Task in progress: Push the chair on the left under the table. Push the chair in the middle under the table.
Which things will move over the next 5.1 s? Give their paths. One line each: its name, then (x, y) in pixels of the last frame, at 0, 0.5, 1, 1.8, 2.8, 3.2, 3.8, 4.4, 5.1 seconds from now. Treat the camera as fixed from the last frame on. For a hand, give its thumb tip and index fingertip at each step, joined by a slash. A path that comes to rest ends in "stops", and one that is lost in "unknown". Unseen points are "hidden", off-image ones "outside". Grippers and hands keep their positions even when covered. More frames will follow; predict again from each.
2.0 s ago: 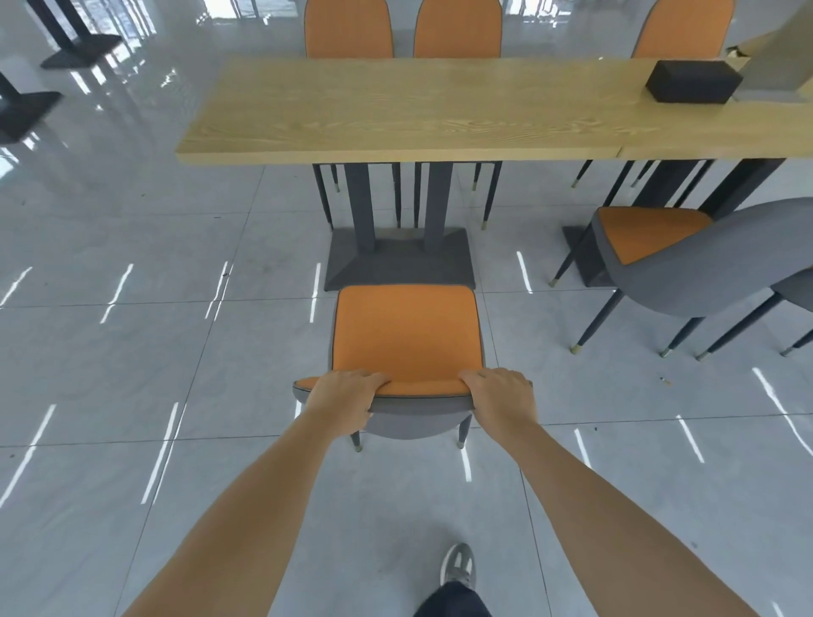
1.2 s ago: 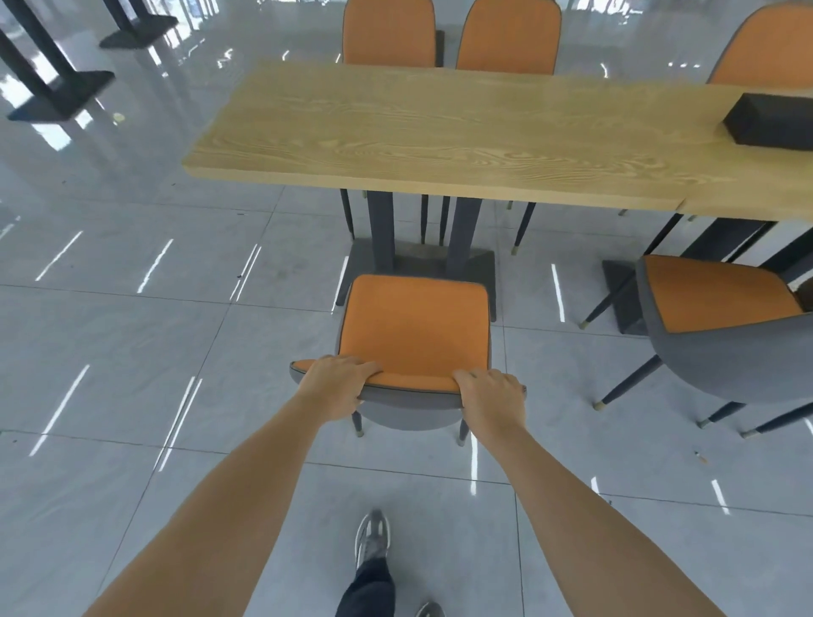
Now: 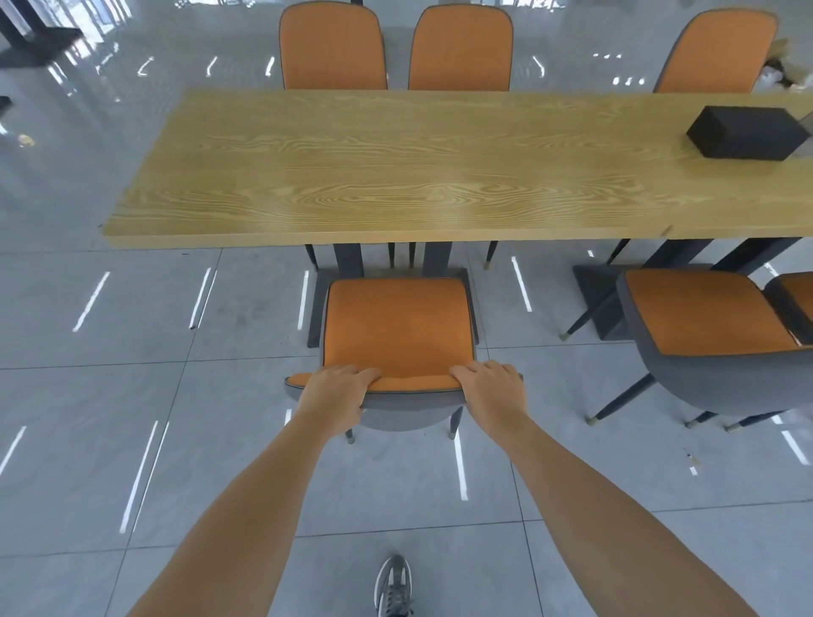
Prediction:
orange and grey chair: (711, 337) (711, 337) (711, 337) (711, 337) (711, 337) (716, 332) (704, 337) (659, 350) (620, 352)
left hand: (365, 393)/(381, 364) (396, 384)/(384, 337) (487, 319)/(487, 266) outside/(794, 347) outside outside outside outside (795, 388)/(786, 367)
right hand: (476, 399)/(453, 377) (443, 404)/(454, 349) (525, 352)/(576, 299) outside outside outside outside outside outside

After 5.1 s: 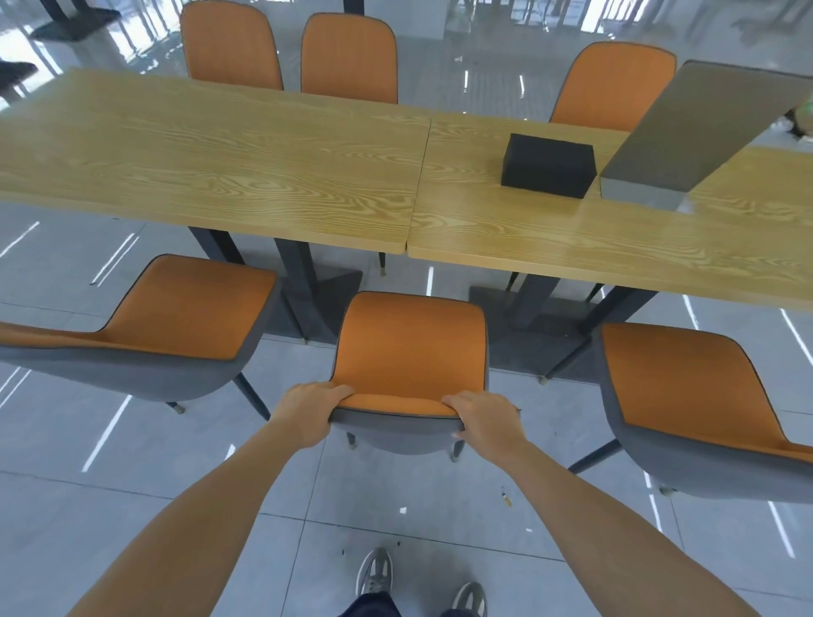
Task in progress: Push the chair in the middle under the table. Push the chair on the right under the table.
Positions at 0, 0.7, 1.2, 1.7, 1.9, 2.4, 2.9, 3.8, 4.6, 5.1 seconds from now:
orange and grey chair: (410, 369) (397, 349) (397, 350) (390, 346) stops
orange and grey chair: (705, 410) (705, 410) (705, 410) (705, 410) (705, 410) (705, 410) (705, 410) (692, 427) (644, 399) (642, 398)
left hand: (327, 405)/(353, 386) (301, 362)/(334, 338) (342, 382)/(338, 344) (534, 382)/(525, 327) (662, 413)/(652, 351) outside outside outside (744, 455)/(749, 429) (741, 456)/(747, 424)
right hand: (449, 425)/(438, 395) (420, 386)/(411, 355) (415, 388)/(417, 345) (596, 399)/(636, 349) (733, 437)/(791, 392) outside outside outside outside outside

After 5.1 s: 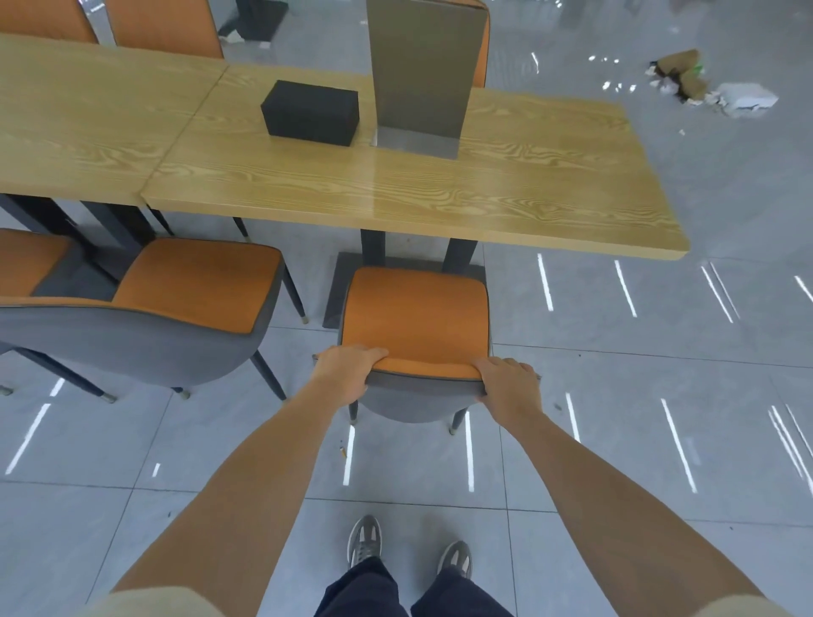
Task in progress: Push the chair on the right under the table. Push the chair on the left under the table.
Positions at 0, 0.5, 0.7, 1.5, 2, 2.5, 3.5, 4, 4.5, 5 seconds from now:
orange and grey chair: (28, 263) (28, 263) (28, 263) (28, 263) (28, 263) (28, 263) (28, 263) outside outside outside
orange and grey chair: (415, 341) (415, 340) (415, 341) (418, 300) (418, 300) hidden hidden hidden hidden hidden
left hand: (363, 372)/(386, 344) (364, 369)/(388, 339) (377, 380)/(385, 339) (38, 456)/outside outside outside outside outside outside outside
right hand: (479, 387)/(470, 359) (480, 383)/(473, 357) (484, 386)/(476, 357) (149, 401)/(151, 319) outside outside outside outside outside outside

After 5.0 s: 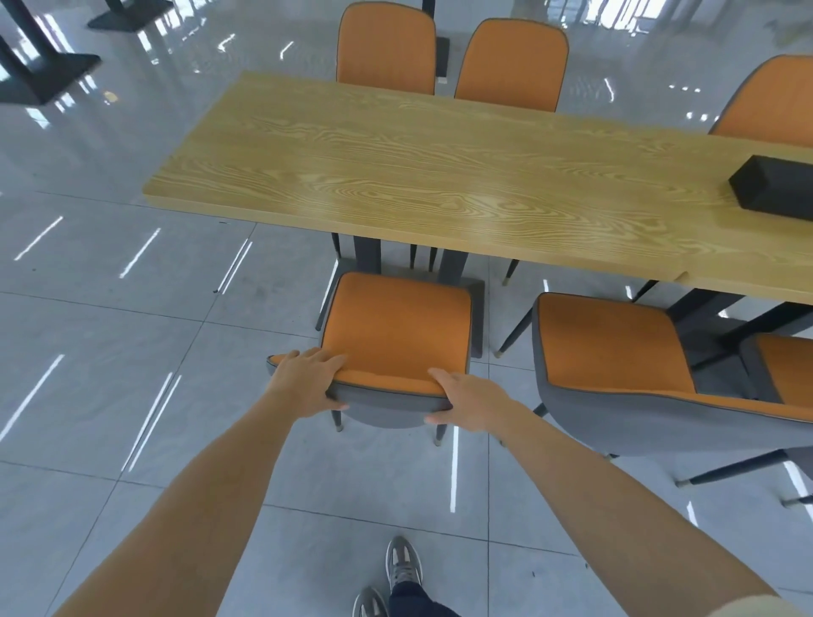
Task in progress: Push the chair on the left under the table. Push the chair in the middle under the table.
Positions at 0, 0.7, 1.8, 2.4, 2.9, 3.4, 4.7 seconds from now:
orange and grey chair: (399, 350) (383, 371) stops
left hand: (349, 399)/(348, 355) (126, 258)/(98, 212) outside outside outside outside outside
right hand: (424, 416)/(429, 371) (212, 253)/(225, 202) outside outside outside outside outside

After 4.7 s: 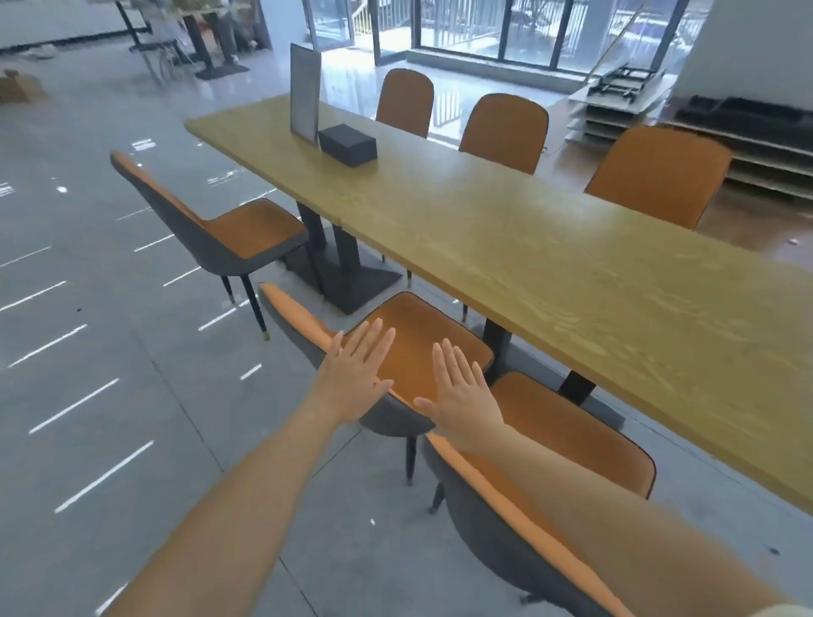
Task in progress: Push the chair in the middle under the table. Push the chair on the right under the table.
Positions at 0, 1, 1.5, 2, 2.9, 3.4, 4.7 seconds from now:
orange and grey chair: (387, 363) (369, 341) (356, 339) (322, 318) (308, 282) (306, 280) (313, 292)
left hand: (392, 372)/(389, 320) (284, 324)/(304, 322) (267, 313)/(272, 320) (227, 289)/(234, 295) (218, 241)/(235, 249) (222, 252)/(249, 233) (455, 502)/(522, 465)
right hand: (415, 393)/(436, 342) (323, 364)/(350, 329) (321, 361)/(328, 347) (274, 324)/(281, 313) (255, 270)/(262, 262) (240, 263)/(269, 249) (473, 524)/(568, 528)

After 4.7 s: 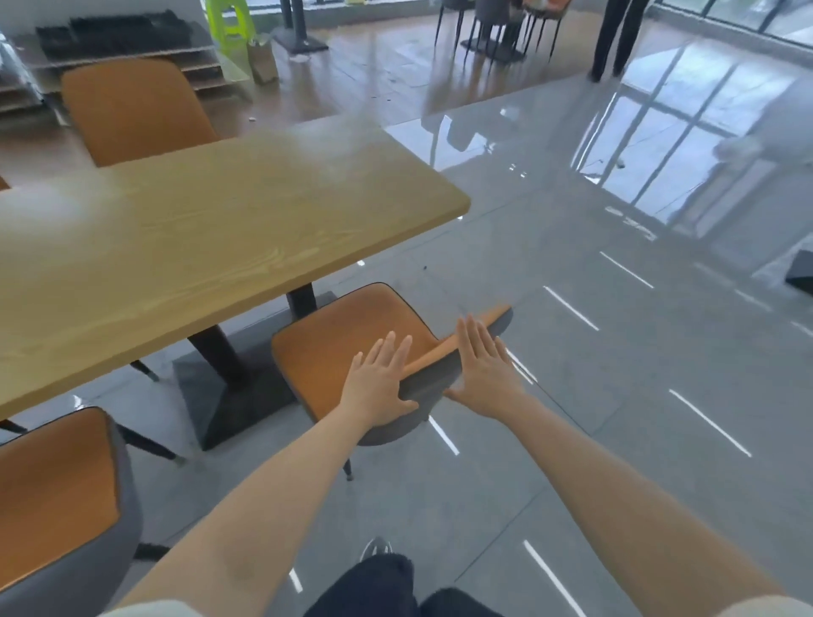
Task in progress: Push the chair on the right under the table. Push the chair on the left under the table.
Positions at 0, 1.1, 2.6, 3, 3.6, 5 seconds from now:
orange and grey chair: (375, 363) (359, 383) (308, 378) stops
left hand: (419, 397)/(409, 331) (395, 447)/(405, 415) (212, 513)/(162, 478) outside unknown
right hand: (441, 384)/(462, 315) (485, 367)/(470, 370) (275, 484)/(263, 421) outside unknown

